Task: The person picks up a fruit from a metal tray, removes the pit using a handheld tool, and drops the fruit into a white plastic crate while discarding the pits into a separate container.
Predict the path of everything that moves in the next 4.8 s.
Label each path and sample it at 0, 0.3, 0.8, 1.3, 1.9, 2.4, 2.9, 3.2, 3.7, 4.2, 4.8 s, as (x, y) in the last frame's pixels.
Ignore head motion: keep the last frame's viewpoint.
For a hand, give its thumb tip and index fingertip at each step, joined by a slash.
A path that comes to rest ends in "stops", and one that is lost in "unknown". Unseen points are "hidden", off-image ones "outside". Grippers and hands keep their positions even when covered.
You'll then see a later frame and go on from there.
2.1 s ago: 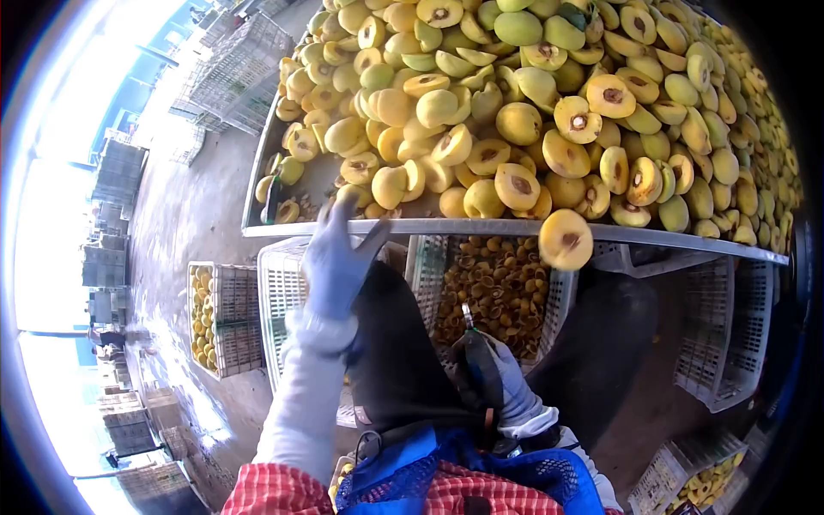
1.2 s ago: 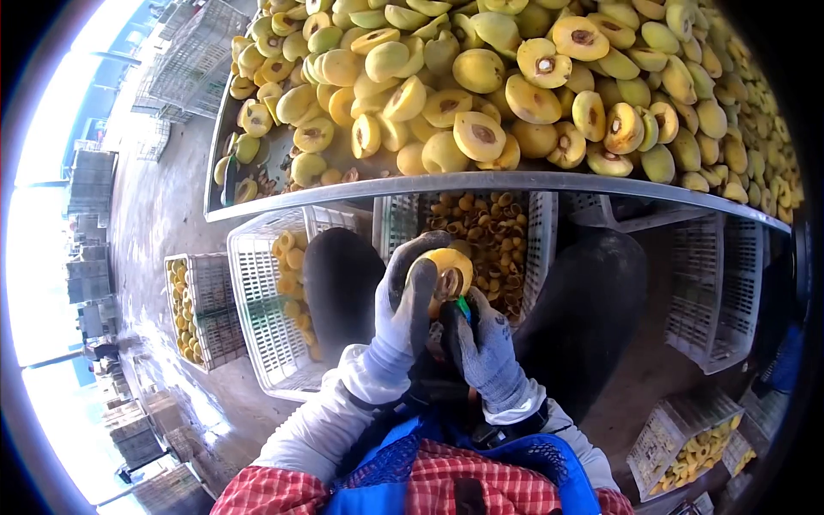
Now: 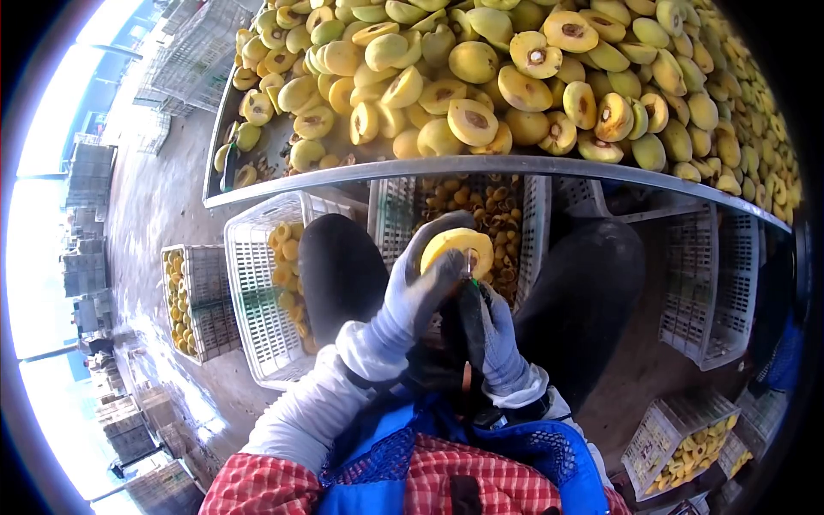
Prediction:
pitting tool with green and blue handle: (474, 282) (453, 296) (449, 304) (467, 268) (516, 246) (469, 284) (463, 310) (465, 282) (459, 319) (455, 321) (452, 329)
yellow peach half: (457, 254) (448, 276) (342, 264) hidden hidden hidden hidden hidden hidden hidden hidden
yellow peach half: (457, 244) (457, 244) (457, 244) (466, 235) (477, 224) (442, 264) (442, 287) (439, 266) (450, 275) (446, 277) (447, 283)
peach pit with yellow flesh: hidden hidden hidden hidden hidden (458, 260) (450, 292) hidden hidden hidden hidden
left hand: (463, 252)/(465, 219) (450, 262)/(459, 253) (320, 264)/(319, 245) (474, 231)/(460, 217) (478, 225)/(479, 210) (424, 260)/(451, 224) (424, 273)/(463, 260) (453, 282)/(426, 227) (456, 274)/(470, 254) (464, 294)/(462, 251) (461, 295)/(467, 262)
right hand: (461, 298)/(455, 288) (454, 309)/(429, 337) (464, 293)/(443, 325) (472, 269)/(450, 299) (521, 246)/(492, 261) (448, 307)/(454, 286) (444, 328)/(447, 308) (459, 306)/(458, 286) (470, 310)/(442, 331) (469, 301)/(459, 340) (465, 309)/(448, 347)

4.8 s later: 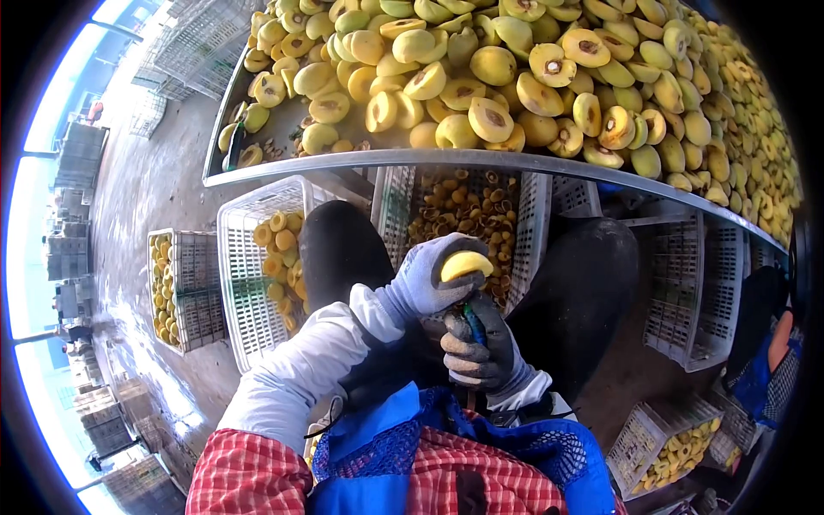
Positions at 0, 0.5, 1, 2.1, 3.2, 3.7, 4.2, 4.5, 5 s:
pitting tool with green and blue handle: (469, 312) (478, 303) (461, 274) (477, 282) (498, 292) (465, 266) (467, 253) (479, 262) (507, 264)
yellow peach half: (465, 267) (376, 256) hidden hidden hidden hidden hidden hidden hidden
yellow peach half: (381, 112) (381, 112) (375, 113) (457, 257) (434, 267) hidden hidden hidden hidden
greenish-yellow peach half: (319, 138) (319, 138) (319, 138) (319, 138) (319, 138) (319, 137) (425, 217) (454, 242) (460, 259)
peach pit with yellow flesh: hidden hidden hidden (468, 257) (498, 263) hidden hidden hidden hidden
peach pit with yellow flesh: hidden hidden hidden hidden hidden hidden (439, 201) (466, 236) (462, 247)
left hand: (479, 278)/(484, 247) (355, 245)/(373, 230) (381, 133)/(358, 90) (449, 229)/(462, 226) (414, 250)/(435, 248) (328, 138)/(297, 123) (421, 186)/(439, 172) (449, 220)/(461, 211) (479, 256)/(479, 234)
right hand: (480, 293)/(467, 329) (496, 289)/(475, 333) (471, 275)/(446, 308) (467, 293)/(474, 280) (516, 281)/(501, 317) (475, 267)/(451, 298) (461, 258)/(453, 244) (467, 273)/(471, 260) (491, 274)/(499, 262)

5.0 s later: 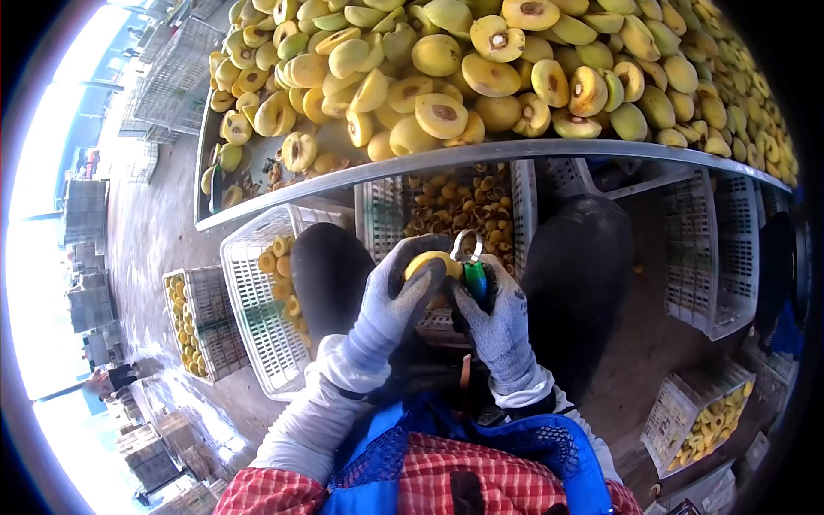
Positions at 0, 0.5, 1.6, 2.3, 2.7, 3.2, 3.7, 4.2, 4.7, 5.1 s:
pitting tool with green and blue handle: (472, 270) (483, 298) (468, 291) (465, 297) (465, 309) (464, 325) (452, 324) (442, 334) (445, 326) (425, 292)
greenish-yellow peach half: (433, 268) (418, 270) (444, 261) (445, 271) (452, 272) (457, 278) (463, 285) (451, 293) (263, 293) hidden
peach pit with yellow flesh: (418, 262) (413, 275) hidden hidden hidden hidden hidden (455, 309) (439, 299) (424, 272)
left hand: (437, 269)/(439, 244) (391, 255)/(408, 239) (449, 251)/(451, 236) (460, 273)/(449, 249) (468, 271)/(462, 258) (476, 283)/(469, 259) (449, 273)/(468, 272) (430, 282)/(457, 283) (261, 287)/(257, 278) (315, 147)/(295, 127)
right hand: (455, 285)/(464, 270) (457, 304)/(468, 297) (454, 312)/(451, 285) (455, 314)/(445, 322) (464, 306)/(447, 326) (472, 301)/(452, 339) (468, 304)/(451, 345) (454, 315)/(442, 359) (457, 312)/(430, 345) (427, 299)/(409, 297)

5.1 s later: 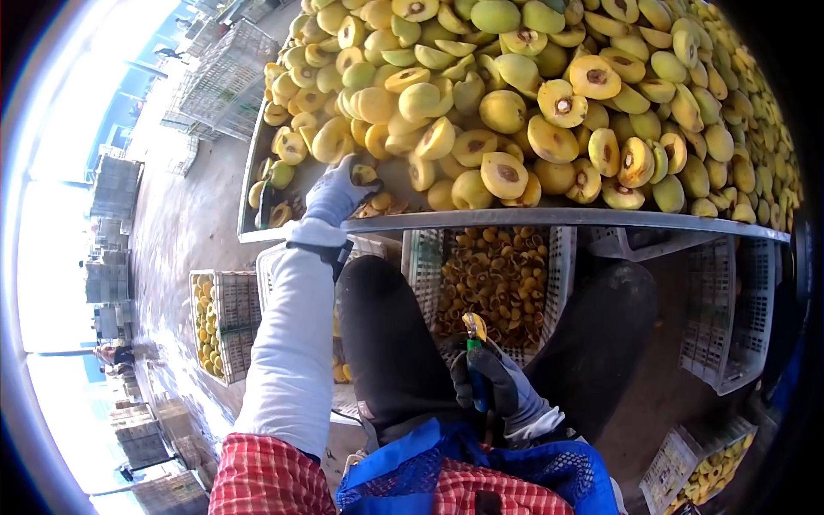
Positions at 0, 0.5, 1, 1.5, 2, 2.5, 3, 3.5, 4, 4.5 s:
pitting tool with green and blue handle: (474, 342) (499, 294) (479, 335) (490, 350) (493, 378) (483, 366) (483, 331) (508, 309) (499, 339) (499, 352)
yellow peach half: (364, 174) (431, 267) (460, 308) (484, 329) (494, 334) (375, 330) hidden hidden hidden hidden
yellow peach half: (503, 175) (503, 175) (503, 175) (503, 175) (503, 175) (503, 175) (514, 165) (453, 272) (484, 309) (381, 295)
peach pit with yellow flesh: hidden (436, 271) (468, 314) (472, 324) (475, 333) (478, 342) (479, 316) hidden hidden hidden
left hand: (374, 183)/(355, 159) (427, 259)/(416, 245) (450, 302)/(444, 291) (474, 323)/(475, 300) (502, 336)/(509, 313) (355, 317)/(365, 296) (529, 187)/(507, 147) (466, 259)/(462, 246) (491, 294)/(489, 274) (390, 296)/(369, 275)
right hand: (476, 349)/(457, 345) (507, 299)/(481, 307) (473, 344)/(476, 333) (476, 363)/(469, 348) (503, 361)/(490, 398) (498, 351)/(473, 384) (491, 330)/(466, 360) (500, 316)/(501, 308) (483, 350)/(487, 333) (509, 336)/(489, 375)

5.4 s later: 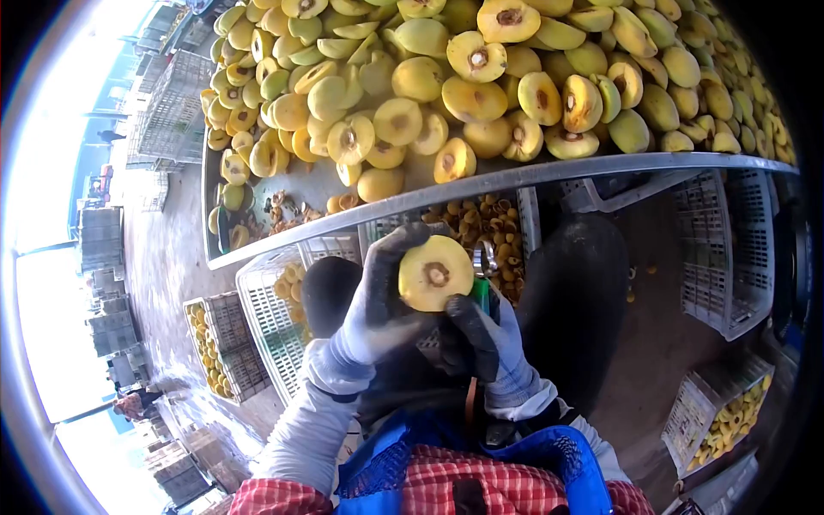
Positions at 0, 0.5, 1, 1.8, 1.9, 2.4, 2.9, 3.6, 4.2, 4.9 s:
pitting tool with green and blue handle: (482, 286) (452, 339) (454, 344) (449, 348) (449, 339) (444, 363) (443, 365) (444, 366) (449, 375) (432, 335)
greenish-yellow peach half: (435, 273) (434, 302) (428, 329) (430, 332) (430, 313) (433, 325) (434, 320) (445, 323) (463, 332) hidden
peach pit with yellow flesh: (436, 274) (437, 319) (431, 341) hidden hidden hidden hidden hidden (451, 352) (427, 316)
left hand: (448, 314)/(423, 232) (406, 305)/(418, 272) (412, 318)/(434, 302) (432, 319)/(434, 301) (431, 324)/(431, 294) (438, 332)/(448, 301) (447, 333)/(449, 306) (450, 333)/(461, 311) (434, 327)/(469, 315) (327, 199)/(303, 187)
right hand: (453, 301)/(444, 295) (438, 350)/(449, 310) (445, 357)/(443, 334) (440, 358)/(434, 340) (440, 355)/(424, 351) (457, 346)/(425, 383) (453, 343)/(451, 386) (457, 349)/(447, 390) (464, 352)/(457, 398) (440, 335)/(417, 342)

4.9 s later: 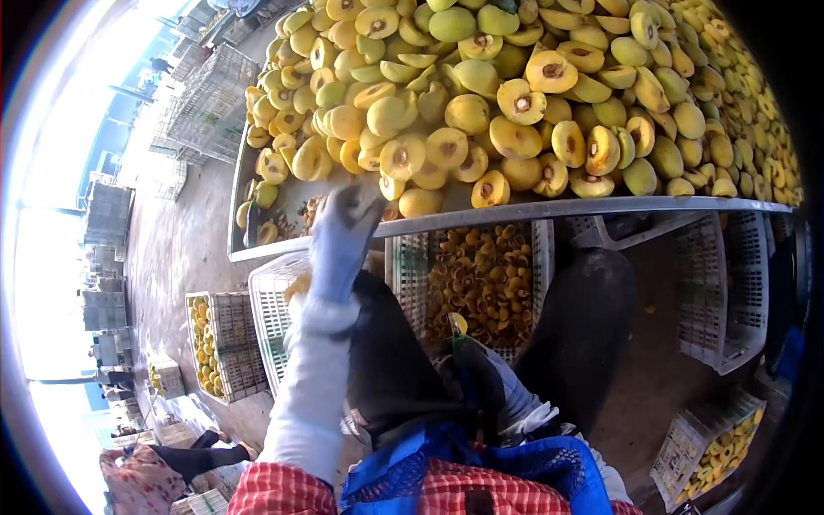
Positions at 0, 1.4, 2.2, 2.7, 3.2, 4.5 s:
pitting tool with green and blue handle: (460, 341) (446, 355) (462, 357) (462, 354) (460, 316) (462, 352)
yellow peach half: (402, 157) (420, 335) (447, 338) (369, 319) hidden hidden
yellow peach half: (391, 185) (391, 185) (391, 185) (391, 185) (398, 169) (462, 315)
peach pit with yellow flesh: hidden (424, 340) (458, 346) (472, 322) hidden hidden
left hand: (380, 205)/(356, 192) (398, 325)/(416, 309) (445, 336)/(454, 314) (351, 314)/(356, 298) (408, 180)/(388, 168) (468, 299)/(476, 288)
right hand: (467, 341)/(444, 347) (439, 366)/(440, 344) (458, 381)/(435, 393) (479, 343)/(452, 371) (464, 319)/(446, 324) (467, 364)/(442, 371)

